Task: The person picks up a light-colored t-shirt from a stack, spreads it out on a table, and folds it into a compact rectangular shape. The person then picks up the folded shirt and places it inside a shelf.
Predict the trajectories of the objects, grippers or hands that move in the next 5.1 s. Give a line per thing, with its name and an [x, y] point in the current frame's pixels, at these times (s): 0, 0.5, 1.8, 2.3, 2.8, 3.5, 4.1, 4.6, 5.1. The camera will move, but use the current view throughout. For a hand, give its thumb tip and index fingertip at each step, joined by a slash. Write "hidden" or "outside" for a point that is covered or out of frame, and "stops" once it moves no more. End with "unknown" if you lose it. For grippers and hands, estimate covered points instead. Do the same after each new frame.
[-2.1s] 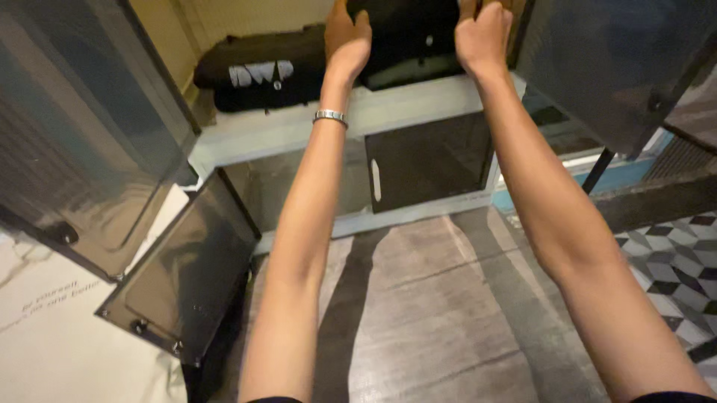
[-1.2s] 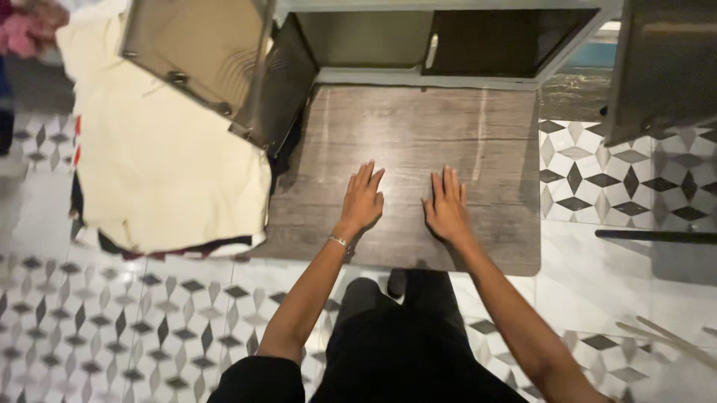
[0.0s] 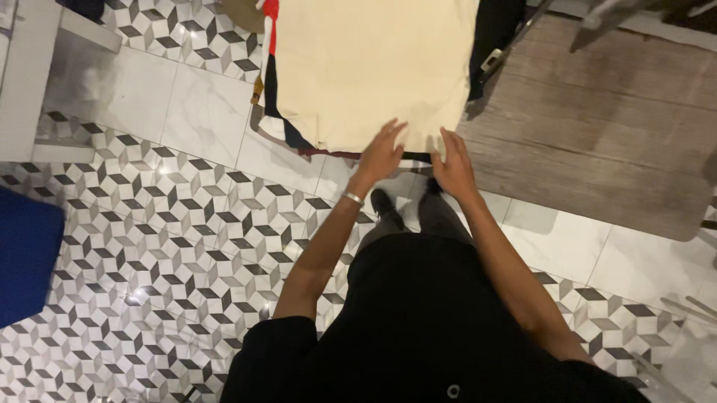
cream t-shirt: [370, 62] [370, 62] [395, 60] [407, 97] [430, 129] [428, 145] [482, 175] [518, 164] [527, 181]
left hand: [402, 145]/[406, 121] [360, 34]/[359, 6] outside [443, 78]/[441, 62] [420, 107]/[426, 80] [460, 171]/[487, 151] [465, 139]/[466, 127] [521, 114]/[494, 111] [487, 128]/[488, 118]
right hand: [436, 152]/[445, 128] [444, 28]/outside outside [450, 53]/[438, 66] [466, 140]/[457, 125] [515, 198]/[510, 197] [578, 190]/[565, 166] [669, 159]/[668, 148] [665, 183]/[654, 186]

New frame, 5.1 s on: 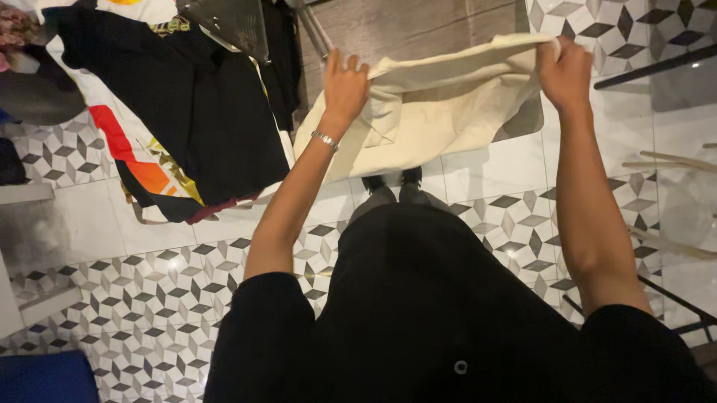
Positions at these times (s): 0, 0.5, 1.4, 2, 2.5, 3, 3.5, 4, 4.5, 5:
cream t-shirt: [426, 112] [417, 115] [420, 91] [409, 97] [415, 103] [410, 101] [413, 101] [413, 101] [413, 101] [416, 112]
left hand: [368, 79]/[364, 69] [309, 70]/[309, 70] [321, 42]/[306, 24] [362, 172]/[344, 149] [372, 188]/[373, 174] [356, 124]/[352, 111] [332, 123]/[318, 99] [384, 169]/[380, 137] [372, 190]/[360, 153] [358, 156]/[344, 131]
right hand: [546, 49]/[542, 56] [535, 84]/[535, 74] [570, 32]/[583, 5] [461, 135]/[482, 114] [510, 108]/[510, 110] [459, 110]/[465, 86] [468, 96]/[486, 73] [444, 145]/[459, 113] [441, 156]/[455, 124] [446, 172]/[453, 148]

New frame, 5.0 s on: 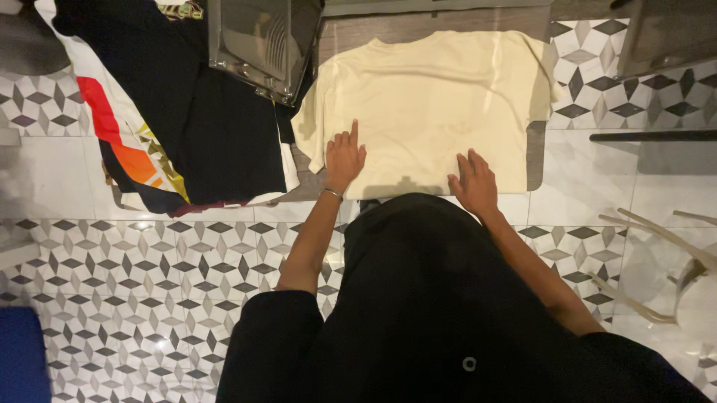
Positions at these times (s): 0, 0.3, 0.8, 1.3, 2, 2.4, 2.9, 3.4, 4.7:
left hand: [363, 148]/[353, 120] [367, 136]/[359, 127] [383, 81]/[378, 54] [384, 62]/[376, 39] [397, 63]/[389, 33] [365, 101]/[361, 70] [305, 113]/[293, 105] [285, 96]/[275, 89] [373, 87]/[365, 47]
right hand: [450, 177]/[460, 154] [458, 155]/[462, 147] [455, 84]/[466, 58] [461, 70]/[479, 44] [425, 71]/[437, 42] [417, 74]/[435, 43] [411, 126]/[421, 92] [419, 131]/[426, 99] [384, 72]/[376, 80]

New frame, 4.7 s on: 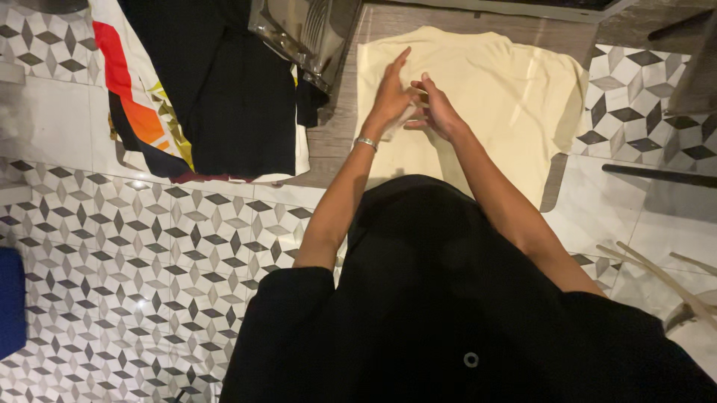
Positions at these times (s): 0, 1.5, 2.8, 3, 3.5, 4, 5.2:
cream t-shirt: [462, 112] [454, 122] [435, 138] stops
left hand: [408, 89]/[409, 47] [378, 102]/[366, 69] [361, 148]/[344, 121] [381, 154]/[365, 126] [383, 150]/[369, 122] [385, 148]/[369, 119] [415, 136]/[405, 100]
right hand: [424, 76]/[412, 83] [409, 153]/[409, 118] [483, 147]/[500, 128] [484, 139]/[501, 117] [466, 119]/[480, 92] [486, 110]/[498, 86] [561, 112]/[566, 91]

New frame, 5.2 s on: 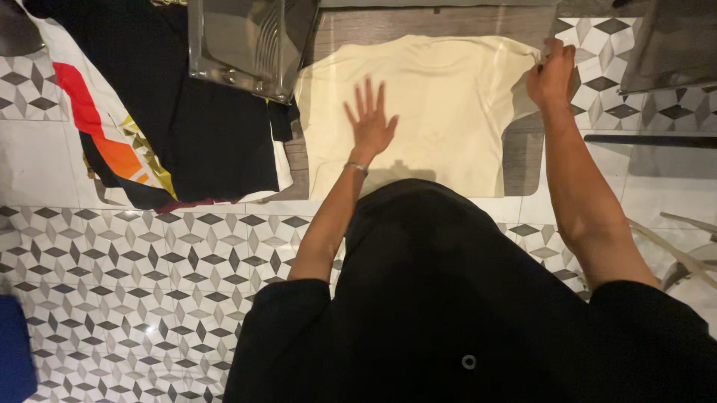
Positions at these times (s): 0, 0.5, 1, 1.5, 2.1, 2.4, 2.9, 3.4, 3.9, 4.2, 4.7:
cream t-shirt: [412, 114] [419, 114] [423, 114] [419, 106] [404, 106] [399, 107] [399, 111] [398, 111] [395, 112] stops
left hand: [397, 118]/[381, 82] [439, 87]/[445, 62] [447, 72]/[451, 45] [490, 50]/[482, 68] [461, 96]/[454, 60] [445, 112]/[460, 74] [435, 93]/[436, 87] [434, 88]/[426, 71] [422, 94]/[423, 66] [411, 110]/[418, 91] [406, 94]/[406, 80]
right hand: [542, 70]/[544, 47] [535, 52]/[545, 54] [542, 65]/[554, 69] [489, 69]/[490, 62] [465, 123]/[486, 86] [469, 123]/[475, 100] [476, 140]/[474, 120] [465, 150]/[472, 126] [470, 145]/[477, 143] [438, 157]/[455, 139] [457, 142]/[461, 136]

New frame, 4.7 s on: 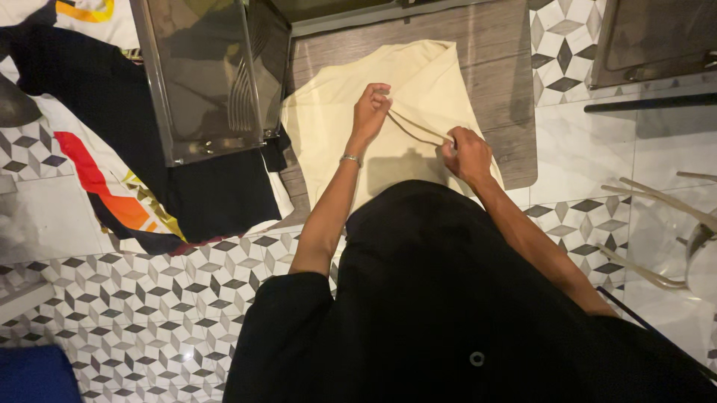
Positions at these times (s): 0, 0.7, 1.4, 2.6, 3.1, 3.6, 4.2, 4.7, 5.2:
cream t-shirt: [381, 125] [376, 120] [379, 119] [382, 130] [384, 138] [396, 141] [408, 140] [420, 148] [430, 149]
left hand: [391, 101]/[389, 88] [432, 58]/[424, 50] [447, 29]/[440, 32] [349, 133]/[332, 106] [344, 145]/[315, 120] [356, 171]/[320, 169] [360, 191]/[326, 201] [361, 110]/[339, 89] [358, 98]/[354, 87]
right hand: [448, 143]/[451, 137] [464, 141]/[468, 118] [487, 130]/[492, 126] [437, 180]/[455, 151] [422, 163]/[452, 139] [424, 143]/[443, 103] [416, 136]/[417, 95] [489, 118]/[496, 83] [501, 94]/[503, 84]

